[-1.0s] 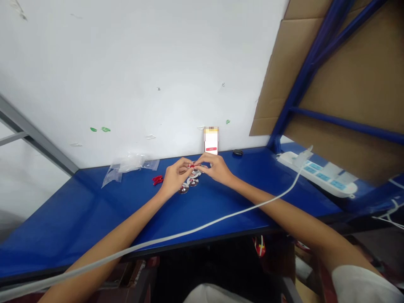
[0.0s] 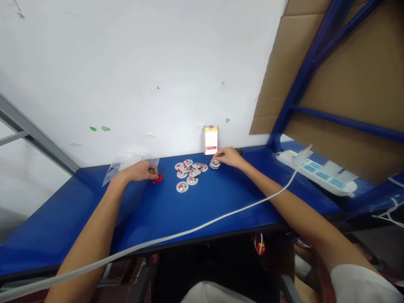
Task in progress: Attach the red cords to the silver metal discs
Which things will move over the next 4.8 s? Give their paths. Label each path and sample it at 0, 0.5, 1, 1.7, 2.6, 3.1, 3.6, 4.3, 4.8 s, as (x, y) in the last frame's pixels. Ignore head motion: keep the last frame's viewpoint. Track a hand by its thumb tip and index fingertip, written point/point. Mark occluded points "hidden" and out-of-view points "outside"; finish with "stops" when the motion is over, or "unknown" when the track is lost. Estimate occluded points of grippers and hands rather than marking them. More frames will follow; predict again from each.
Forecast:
silver metal disc: (181, 174) (181, 173) (183, 168) (193, 171) (193, 168) (211, 160) (214, 164) hidden hidden
silver metal disc: (179, 166) (179, 166) (179, 166) (179, 166) (179, 166) (179, 166) (179, 166) (179, 163) (190, 166)
small red cord: (181, 173) (181, 172) (184, 167) (193, 171) (191, 168) (160, 169) hidden hidden hidden
left hand: (156, 178)/(154, 179) (180, 173)/(181, 172) (184, 164)/(183, 166) (196, 169)/(194, 169) (192, 169)/(194, 167) (160, 169)/(161, 170) (173, 165)/(173, 164) (185, 162)/(185, 162) (192, 167)/(193, 165)
right hand: (215, 159)/(213, 159) (214, 158)/(213, 158) (197, 166)/(195, 166) (196, 171)/(196, 170) (193, 168)/(194, 168) (210, 158)/(211, 158) (213, 164)/(211, 163) (200, 162)/(197, 161) (194, 167)/(195, 168)

